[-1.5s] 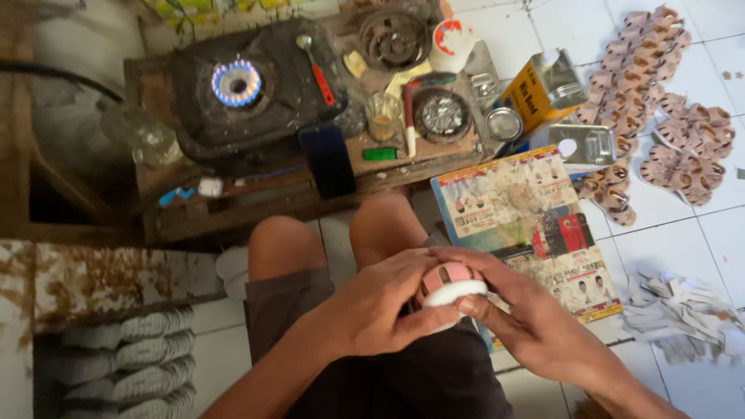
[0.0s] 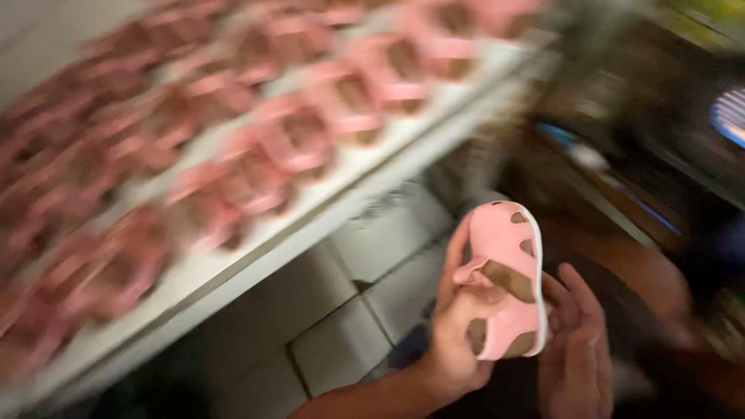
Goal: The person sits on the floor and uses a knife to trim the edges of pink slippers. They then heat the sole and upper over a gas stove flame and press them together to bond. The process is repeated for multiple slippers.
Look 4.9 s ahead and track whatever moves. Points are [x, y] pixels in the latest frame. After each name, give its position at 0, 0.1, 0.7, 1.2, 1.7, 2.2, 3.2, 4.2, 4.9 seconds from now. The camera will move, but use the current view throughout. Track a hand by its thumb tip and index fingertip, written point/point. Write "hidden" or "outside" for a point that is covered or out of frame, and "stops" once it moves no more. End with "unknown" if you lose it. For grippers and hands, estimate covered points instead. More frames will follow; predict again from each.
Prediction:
pink sandal with white sole: [503, 279] [397, 271] [50, 399] [170, 230] hidden hidden hidden hidden hidden
pink sandal upper with brown insole: [128, 262] [128, 262] [104, 251] [462, 292] [663, 287] outside outside outside outside
white rubber sole: hidden hidden hidden hidden hidden [507, 218] [583, 103] [731, 75] outside
left hand: [482, 293]/[481, 218] [381, 301]/[378, 211] outside [165, 236]/[139, 215] [348, 270]/[353, 239] [496, 238]/[506, 216] [571, 110]/[611, 101] outside/[730, 60] outside
right hand: [594, 330]/[570, 273] [503, 284]/[497, 241] [131, 292]/[94, 233] [444, 269]/[438, 235] outside/[653, 248] outside outside outside outside

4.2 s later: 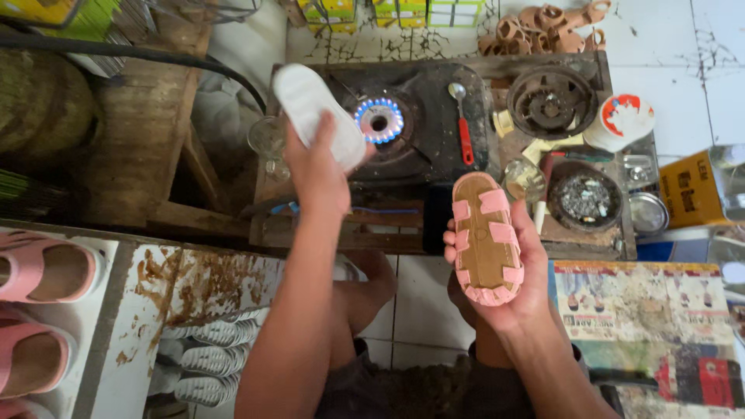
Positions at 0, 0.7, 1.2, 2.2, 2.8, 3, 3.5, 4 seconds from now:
pink sandal upper with brown insole: [485, 239] [486, 234] [375, 87] [366, 94] [485, 237] [499, 342] [468, 396] [458, 405]
white rubber sole: [319, 116] [364, 110] [330, 164] [345, 200] [376, 239] [400, 312] [420, 397] [419, 406]
left hand: [328, 110]/[312, 102] [389, 125]/[319, 68] [338, 164]/[335, 154] [290, 183]/[329, 163] [325, 206]/[362, 183] [348, 277]/[386, 244] [397, 391]/[426, 335] [399, 383]/[424, 341]
right hand: [522, 205]/[471, 203] [517, 202]/[480, 189] [372, 78]/[397, 73] [353, 89]/[379, 88] [523, 203]/[468, 198] [538, 312]/[481, 282] outside/[497, 373] outside/[484, 374]

